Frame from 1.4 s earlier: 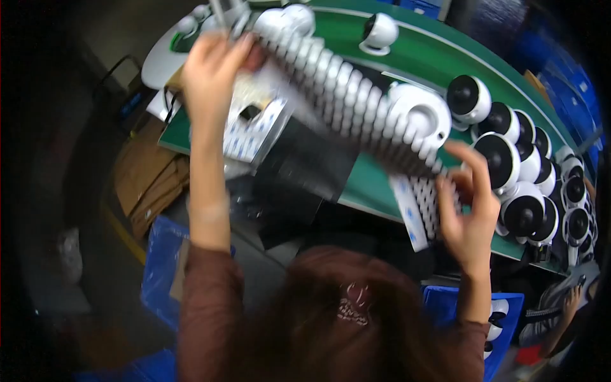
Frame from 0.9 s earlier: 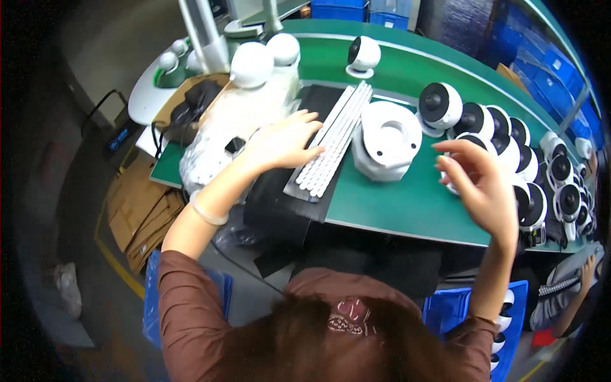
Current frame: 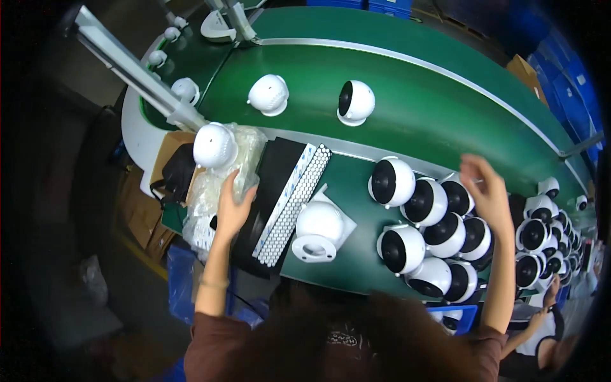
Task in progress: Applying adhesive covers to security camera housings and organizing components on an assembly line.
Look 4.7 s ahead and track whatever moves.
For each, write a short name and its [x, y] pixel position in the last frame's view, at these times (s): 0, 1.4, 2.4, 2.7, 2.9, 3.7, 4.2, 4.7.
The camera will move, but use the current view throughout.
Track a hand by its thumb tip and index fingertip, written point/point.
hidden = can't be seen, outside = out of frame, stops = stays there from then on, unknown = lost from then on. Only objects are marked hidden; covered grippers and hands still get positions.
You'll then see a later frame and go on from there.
white security camera housing: [268, 95] [268, 95] [268, 95] [268, 95] [268, 95] [268, 95] [252, 85] [268, 86]
white security camera housing: [355, 101] [355, 101] [355, 101] [355, 101] [355, 101] [355, 101] [389, 107] [366, 112]
left hand: [250, 189]/[236, 169] [221, 164]/[211, 148] [392, 195]/[409, 135] [410, 366]/[452, 364] [387, 365]/[423, 360] [253, 135]/[231, 100] [259, 106]/[246, 67] [270, 103]/[258, 67]
right hand: [464, 182]/[465, 162] [327, 347]/[327, 346] outside [231, 362]/[230, 362] [244, 366]/[244, 366] [429, 228]/[435, 215] [375, 112]/[413, 107] [364, 116]/[395, 106]

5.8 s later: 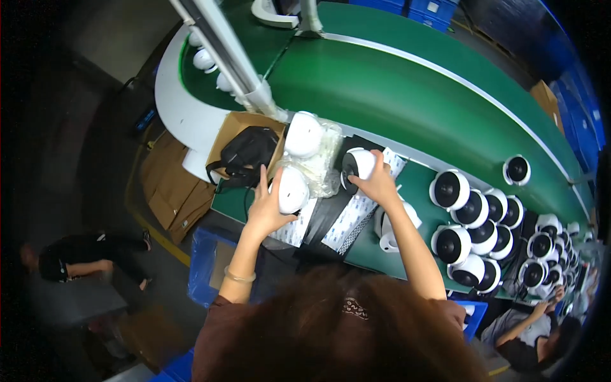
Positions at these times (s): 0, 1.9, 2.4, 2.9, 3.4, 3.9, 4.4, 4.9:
white security camera housing: [290, 190] hidden hidden hidden hidden hidden hidden [135, 137]
white security camera housing: [358, 168] hidden hidden hidden hidden hidden hidden [196, 117]
left hand: [293, 215]/[283, 166] [449, 379]/[453, 381] outside outside outside outside [376, 377]/[390, 367] outside
right hand: [353, 180]/[378, 153] outside outside outside [221, 348]/[214, 339] [197, 370]/[204, 367] outside outside

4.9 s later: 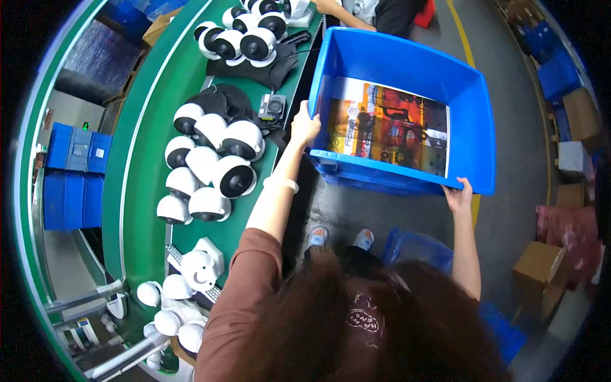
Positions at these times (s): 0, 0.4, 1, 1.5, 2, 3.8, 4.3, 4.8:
blue crate with printed liner: [401, 115] [375, 92] stops
white security camera housing: [168, 322] [168, 322] [168, 322] [158, 325] [118, 179] hidden hidden hidden
white security camera housing: [192, 336] [192, 336] [192, 336] [192, 336] hidden [192, 332] [206, 326] [149, 315]
white security camera housing: [178, 287] [178, 287] [178, 287] [156, 289] [324, 31] hidden hidden hidden
white security camera housing: hidden hidden [147, 277] [147, 277] [147, 277] [147, 277] [145, 285] [140, 217]
left hand: [316, 114]/[307, 102] [244, 180]/[232, 168] [182, 337]/[163, 347] [169, 325]/[146, 323] [150, 210]/[95, 164] [206, 335]/[181, 343] [217, 324]/[194, 334] [161, 315]/[135, 326]
right hand: [458, 175]/[453, 171] [372, 223]/[365, 219] [183, 300]/[161, 277] [155, 290]/[154, 268] [343, 40]/[348, 13] [200, 90]/[198, 78] [146, 295]/[140, 268] [148, 214]/[144, 188]

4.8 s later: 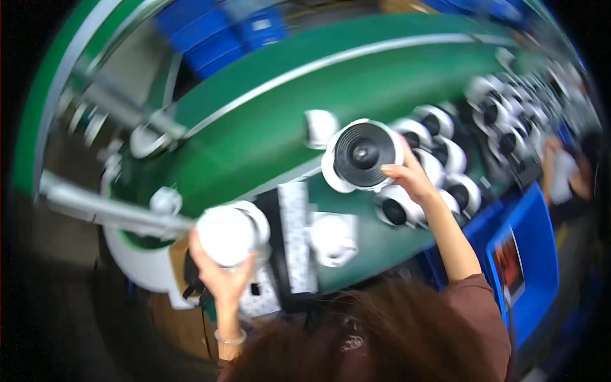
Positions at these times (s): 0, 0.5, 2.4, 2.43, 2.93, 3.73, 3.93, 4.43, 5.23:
white security camera housing: [231, 234] [512, 238] hidden hidden hidden [485, 270] stops
white security camera housing: [363, 156] [527, 234] [511, 221] stops
white security camera housing: [357, 164] [357, 164] [357, 164] [357, 164] [361, 162] [354, 140] [517, 190] [494, 258] [495, 252]
white security camera housing: [396, 206] [396, 206] [396, 206] [396, 206] [398, 199] [533, 272] [521, 268] [516, 253] [514, 241]
left hand: [256, 255]/[200, 231] [510, 266]/[518, 213] [353, 260]/[334, 248] [327, 264]/[304, 251] [361, 193]/[349, 148] [377, 160]/[365, 113] [512, 222]/[538, 176] [494, 262]/[503, 256] [471, 203]/[477, 174]
right hand: [387, 172]/[389, 139] [524, 235]/[536, 236] [497, 261]/[492, 258] [501, 252]/[497, 248] [397, 216]/[413, 186] [531, 277]/[540, 272] [523, 267]/[527, 269] [513, 252]/[522, 257] [522, 190]/[528, 184]

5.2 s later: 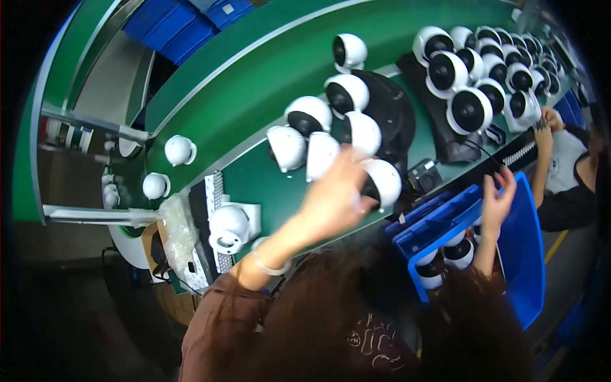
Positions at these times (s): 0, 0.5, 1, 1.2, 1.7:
white security camera housing: [286, 148] [289, 146] [325, 208] [477, 298] [437, 287]
white security camera housing: [323, 156] [316, 212] [479, 325] [509, 315] [479, 269]
left hand: [364, 204]/[367, 164] [300, 170]/[285, 124] [305, 233]/[309, 175] [450, 309]/[491, 291] [438, 298]/[445, 294]
right hand: [487, 181]/[500, 173] [326, 228]/[337, 190] [472, 332]/[492, 313] [511, 317]/[514, 313] [470, 261]/[483, 268]

